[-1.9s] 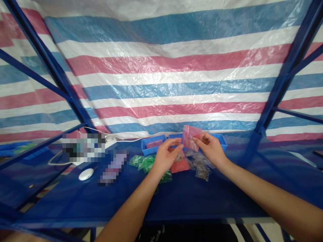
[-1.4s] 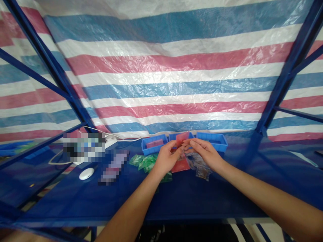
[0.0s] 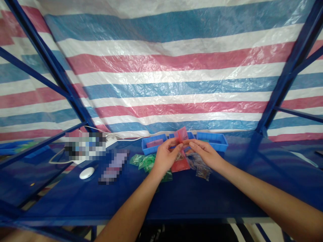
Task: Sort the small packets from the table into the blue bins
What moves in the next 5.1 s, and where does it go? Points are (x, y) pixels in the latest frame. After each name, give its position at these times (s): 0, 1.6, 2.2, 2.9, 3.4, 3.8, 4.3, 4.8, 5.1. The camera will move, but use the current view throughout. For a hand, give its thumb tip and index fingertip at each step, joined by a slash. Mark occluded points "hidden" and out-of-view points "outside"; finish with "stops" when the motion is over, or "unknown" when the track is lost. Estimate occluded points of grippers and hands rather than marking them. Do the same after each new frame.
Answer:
pink packet: (181, 136) (150, 124) (155, 133) (160, 137) (153, 135) (156, 139) stops
left hand: (183, 146)/(182, 140) (147, 130)/(143, 125) (152, 134)/(153, 133) (158, 140)/(157, 139) (150, 138)/(146, 125) (152, 139)/(153, 133) (153, 142)/(153, 142) (150, 141)/(148, 144) (156, 142)/(155, 146)
right hand: (191, 144)/(182, 143) (191, 142)/(189, 142) (190, 144)/(188, 144) (190, 144)/(188, 144) (189, 145)/(187, 145) (188, 147)/(186, 148) (188, 148)/(187, 150) (188, 149)/(186, 151) (187, 151)/(186, 152)

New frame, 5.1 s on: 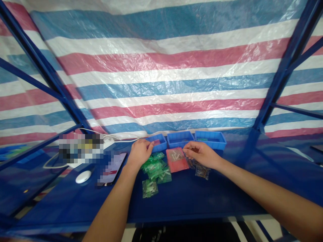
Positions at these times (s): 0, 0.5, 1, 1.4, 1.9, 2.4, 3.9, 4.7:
pink packet with small parts: (177, 158) (177, 158) (175, 159) (178, 159) (179, 157) (180, 149) (180, 146) (174, 143)
left hand: (154, 143)/(153, 147) (158, 144)/(159, 147) (166, 144)/(168, 146) (181, 159)/(186, 154) (179, 156)/(184, 152) (178, 151)/(181, 151) (176, 148)/(179, 147) (171, 143)/(174, 145)
right hand: (185, 151)/(184, 152) (184, 177)/(175, 161) (183, 169)/(177, 165) (185, 163)/(184, 168) (186, 152)/(184, 157) (186, 150)/(184, 145) (186, 148)/(184, 148) (187, 149)/(187, 130)

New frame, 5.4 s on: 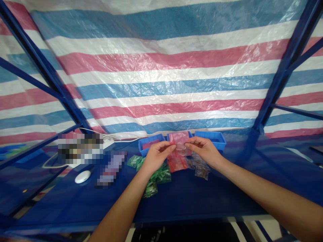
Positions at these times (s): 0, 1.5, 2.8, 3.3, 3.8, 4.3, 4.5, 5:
left hand: (176, 148)/(177, 147) (184, 156)/(185, 145) (184, 155)/(185, 145) (178, 148)/(179, 152) (178, 148)/(178, 139) (176, 147)/(176, 139) (177, 148)/(177, 142) (176, 147)/(174, 137)

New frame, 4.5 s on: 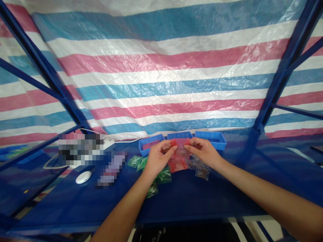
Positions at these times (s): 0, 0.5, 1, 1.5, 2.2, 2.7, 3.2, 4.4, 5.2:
pink packet with small parts: (180, 147) (180, 146) (182, 143) (180, 142) (182, 146) (182, 146) (181, 146) (154, 131) (158, 140)
left hand: (177, 149)/(177, 142) (176, 147)/(174, 137) (186, 157)/(187, 145) (174, 145)/(176, 143) (178, 149)/(179, 148) (178, 148)/(179, 148) (175, 146)/(177, 144) (154, 137)/(151, 128) (155, 141)/(158, 142)
right hand: (186, 147)/(186, 148) (185, 150)/(184, 147) (185, 148)/(185, 146) (187, 145)/(185, 142) (186, 147)/(186, 148) (187, 146)/(187, 147) (187, 146)/(186, 146) (189, 141)/(184, 148) (189, 142)/(183, 153)

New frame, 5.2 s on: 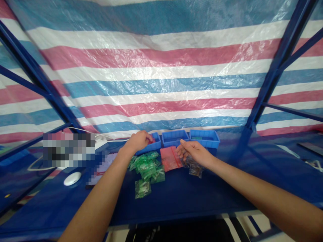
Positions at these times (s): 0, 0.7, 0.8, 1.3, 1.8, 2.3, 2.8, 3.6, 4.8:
green packet: hidden hidden hidden hidden (143, 161) (145, 162) (160, 143) (176, 144) (179, 141)
left hand: (149, 140)/(152, 141) (156, 142)/(156, 141) (155, 142)/(155, 141) (145, 143)/(148, 138) (151, 174)/(148, 159) (144, 168)/(147, 160) (162, 145)/(164, 146) (179, 149)/(179, 140) (178, 147)/(176, 137)
right hand: (182, 141)/(176, 152) (181, 143)/(176, 155) (181, 143)/(176, 155) (181, 143)/(176, 155) (180, 144)/(176, 157) (181, 143)/(176, 156) (178, 148)/(174, 141) (179, 147)/(179, 144) (182, 145)/(180, 142)

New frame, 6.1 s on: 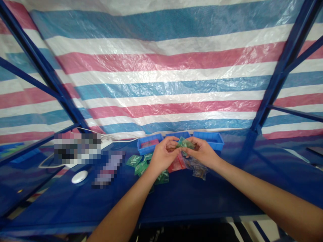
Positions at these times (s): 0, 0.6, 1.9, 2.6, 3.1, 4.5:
green packet: (185, 145) (183, 147) (189, 138) (177, 143) stops
right hand: (183, 150)/(183, 146) (183, 153)/(182, 145) (189, 141)/(191, 139) (185, 146)/(186, 138) (185, 147)/(185, 142) (184, 146)/(184, 141)

